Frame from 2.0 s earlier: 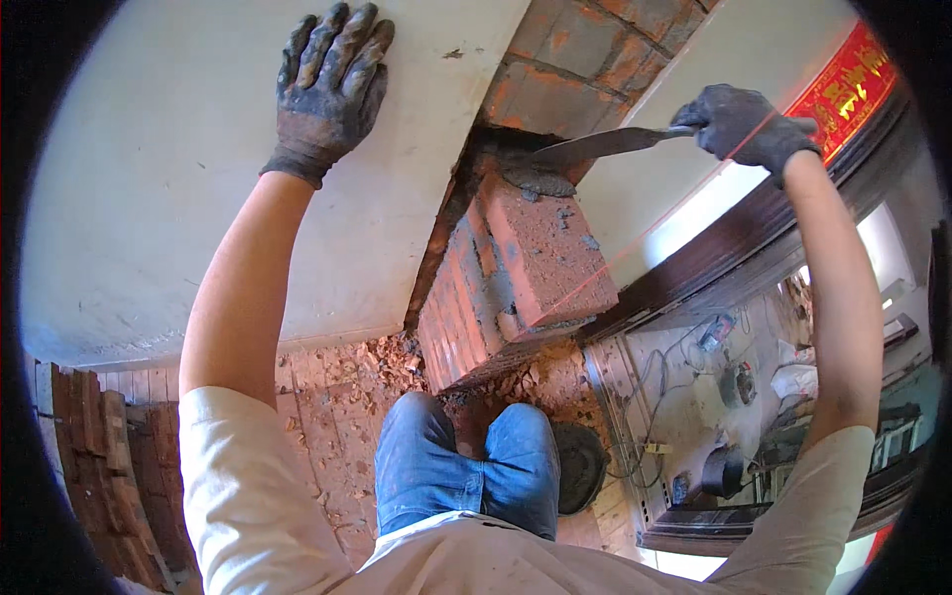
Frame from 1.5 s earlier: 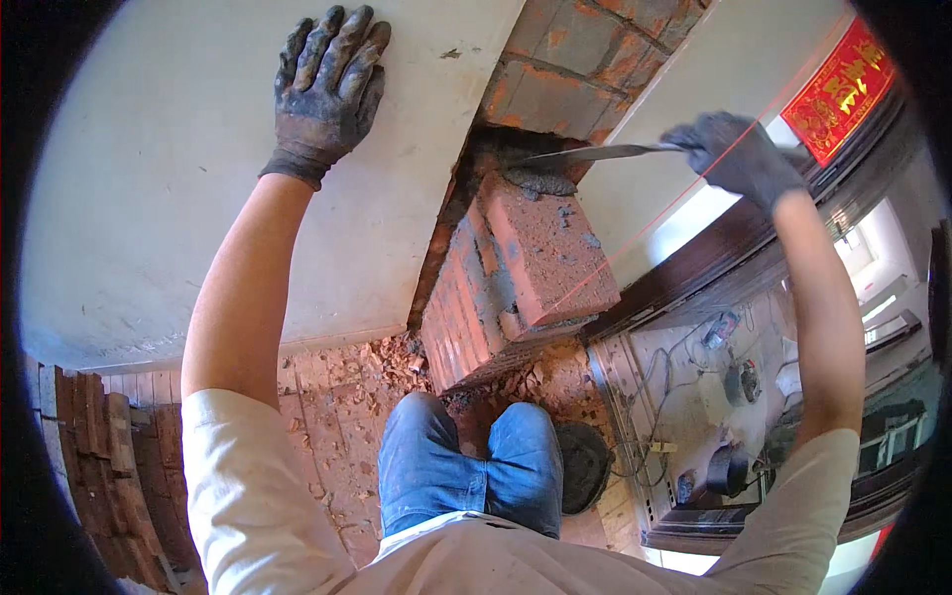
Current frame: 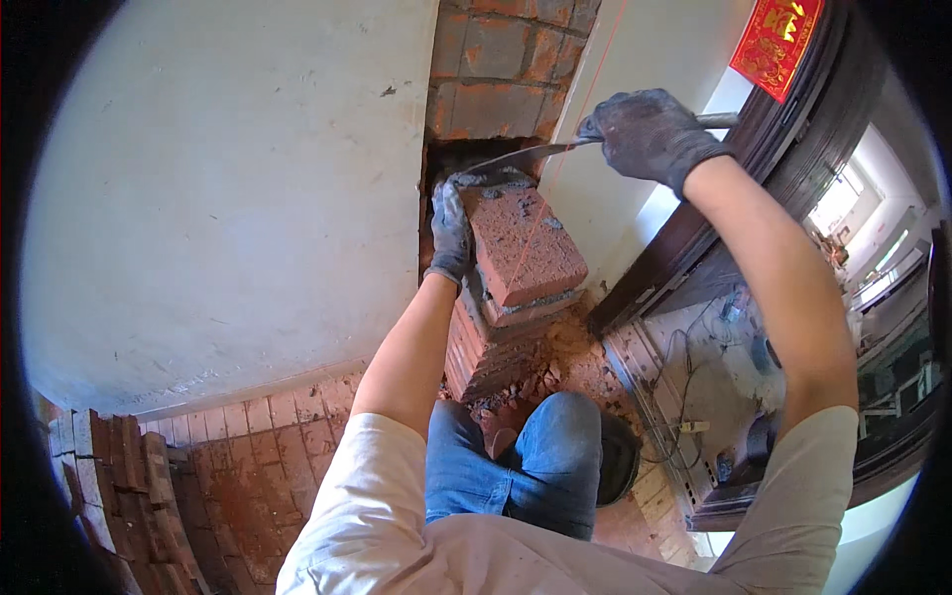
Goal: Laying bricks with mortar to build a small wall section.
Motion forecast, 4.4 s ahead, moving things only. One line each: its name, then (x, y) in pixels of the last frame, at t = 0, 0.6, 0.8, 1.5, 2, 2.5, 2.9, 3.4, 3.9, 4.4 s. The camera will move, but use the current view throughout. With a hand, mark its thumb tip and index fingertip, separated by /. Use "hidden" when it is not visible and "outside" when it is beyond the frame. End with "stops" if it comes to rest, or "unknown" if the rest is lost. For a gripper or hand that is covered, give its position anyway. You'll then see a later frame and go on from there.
steel brick trowel: (547, 150) (546, 135) (562, 124) (566, 133) (573, 146) (558, 148) (562, 161) (563, 149) (562, 165) (548, 167)
left hand: (453, 192)/(443, 182) (446, 195)/(450, 186) (465, 198)/(453, 182) (461, 185)/(463, 173) (454, 186)/(462, 174) (463, 182)/(465, 165) (462, 183)/(467, 168) (440, 190)/(441, 178) (454, 185)/(457, 171) (453, 184)/(450, 170)
right hand: (613, 142)/(600, 136) (601, 103)/(589, 103) (618, 104)/(607, 101) (632, 131)/(609, 126) (625, 139)/(605, 134) (610, 146)/(605, 143) (605, 155)/(600, 154) (606, 155)/(603, 153) (609, 168)/(610, 168) (595, 165)/(595, 165)

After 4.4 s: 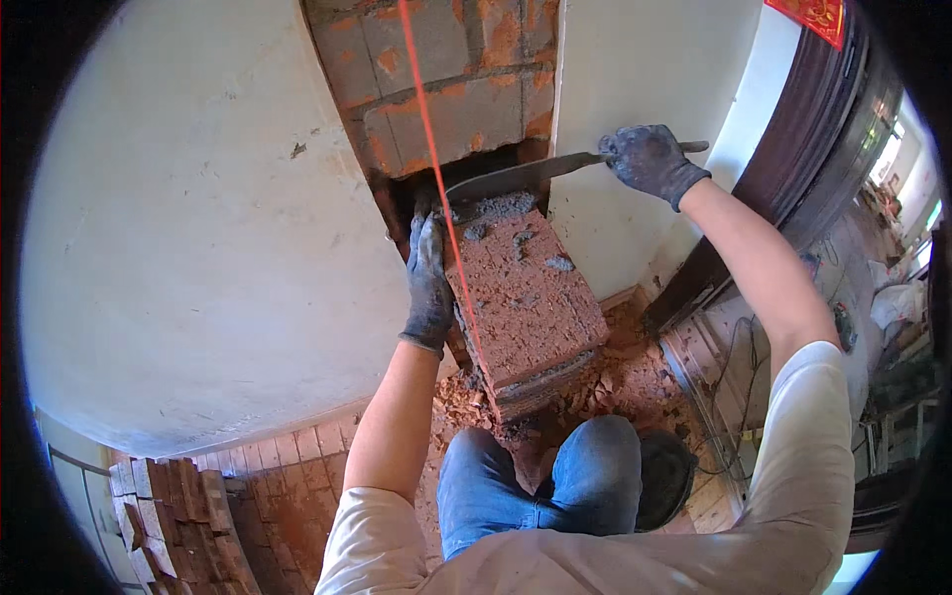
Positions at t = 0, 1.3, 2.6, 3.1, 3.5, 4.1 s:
steel brick trowel: (553, 167) (551, 123) (538, 135) (566, 105) (575, 130) (569, 122)
right hand: (613, 155)/(613, 154) (607, 77)/(599, 74) (589, 81)/(589, 75) (638, 59)/(635, 56) (638, 90)/(639, 88) (621, 70)/(620, 68)

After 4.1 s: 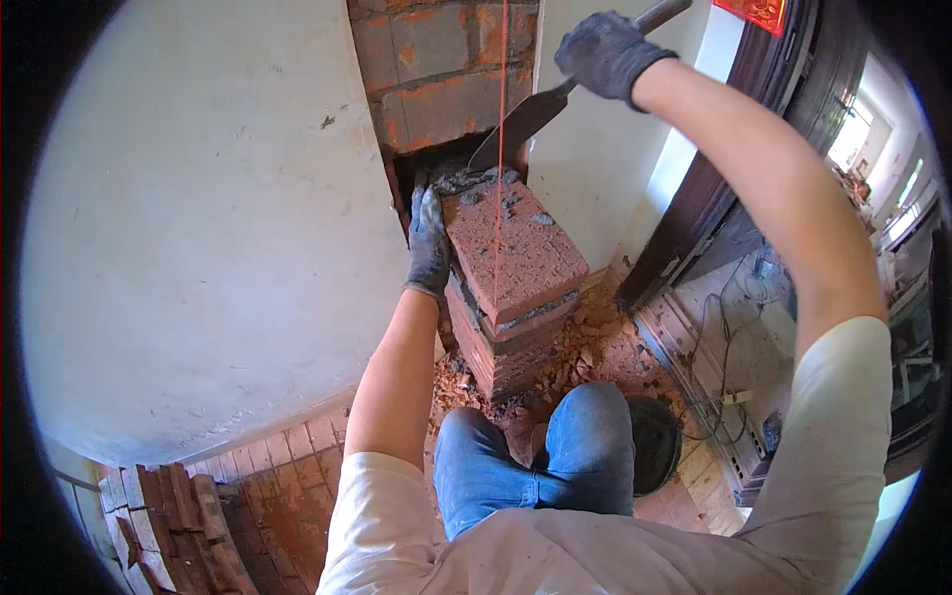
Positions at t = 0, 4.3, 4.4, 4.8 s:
steel brick trowel: (541, 109) (632, 479) (648, 470) (619, 479)
right hand: (582, 66)/(582, 65) (643, 485)/(642, 499) (648, 477)/(646, 491) (636, 482)/(636, 487)

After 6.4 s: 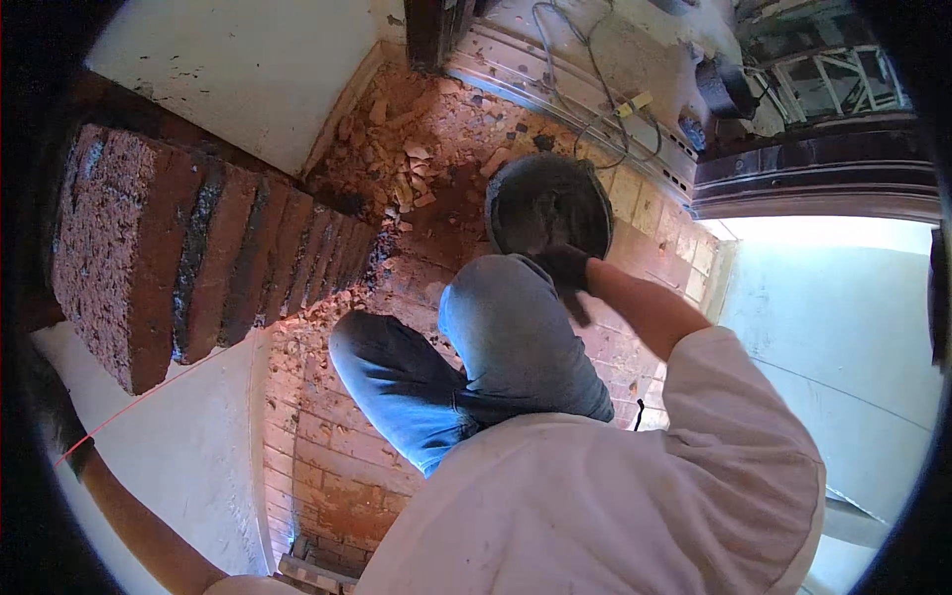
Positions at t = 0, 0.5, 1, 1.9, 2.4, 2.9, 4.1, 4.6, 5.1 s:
steel brick trowel: (556, 238) (557, 257) (529, 269) (566, 134) hidden (597, 215) (558, 196) (546, 224) (504, 243)
black mortar bucket: (549, 213) (549, 213) (549, 213) (549, 213) (549, 213) (549, 213) (501, 192) stops
right hand: (542, 228)/(535, 227) (560, 279)/(565, 287) (527, 285)/(530, 291) (645, 214)/(632, 240) (138, 175)/(132, 141) (639, 237)/(639, 238) (580, 205)/(582, 205) (571, 222)/(578, 223) (513, 257)/(517, 272)

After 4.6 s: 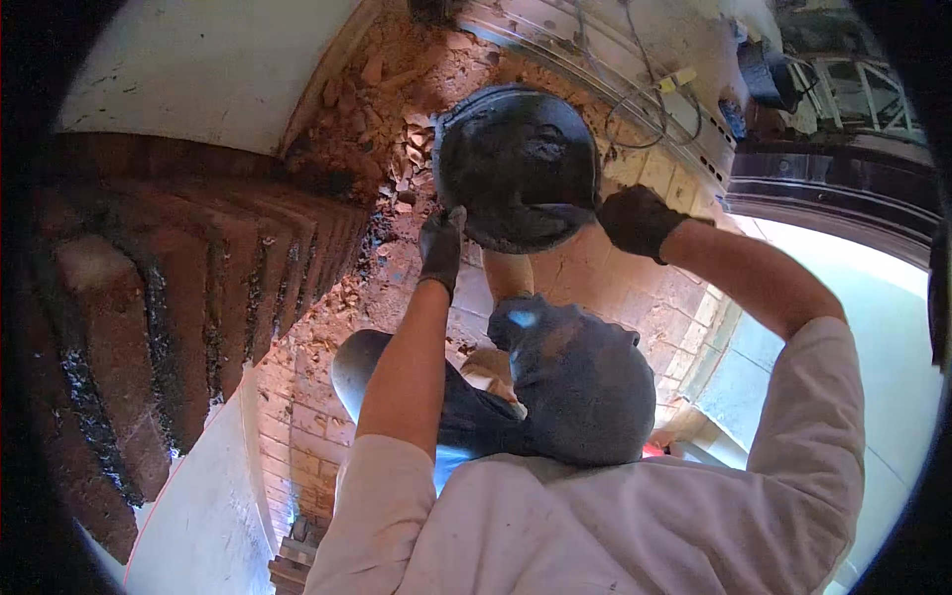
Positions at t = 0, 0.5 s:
steel brick trowel: (574, 214) (522, 229)
left hand: (463, 210)/(459, 214) (460, 220)/(449, 232)
right hand: (604, 216)/(612, 217) (532, 247)/(534, 264)

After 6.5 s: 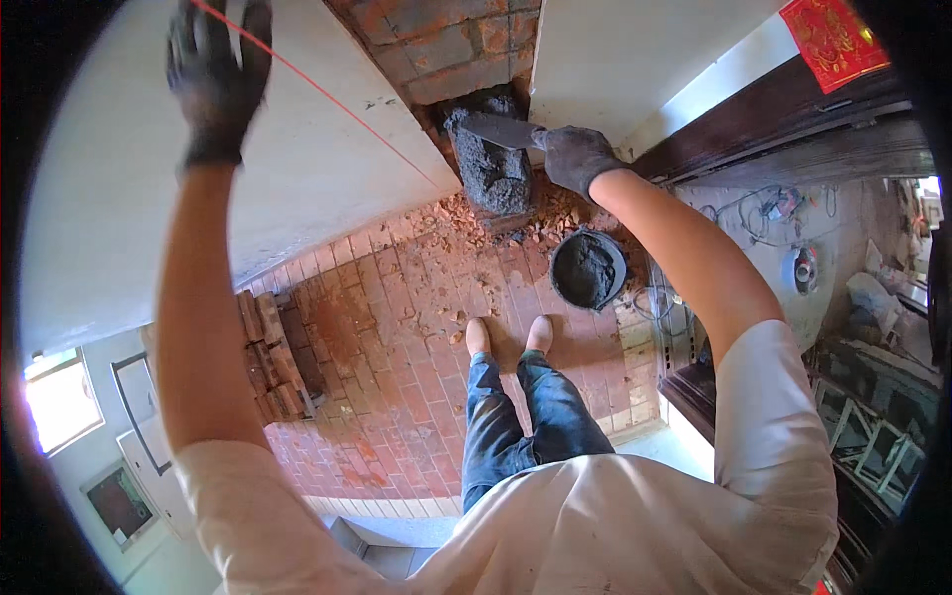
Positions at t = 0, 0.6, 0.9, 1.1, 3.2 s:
steel brick trowel: (516, 134) (553, 137) (559, 190) (595, 193) (275, 420)
left hand: outside (406, 476)/(410, 474) (392, 482)/(400, 480) (373, 463)/(382, 464) (273, 396)/(288, 397)
right hand: (555, 149)/(551, 146) (597, 185)/(590, 176) (579, 245)/(569, 230) (630, 250)/(624, 237) (298, 400)/(301, 403)

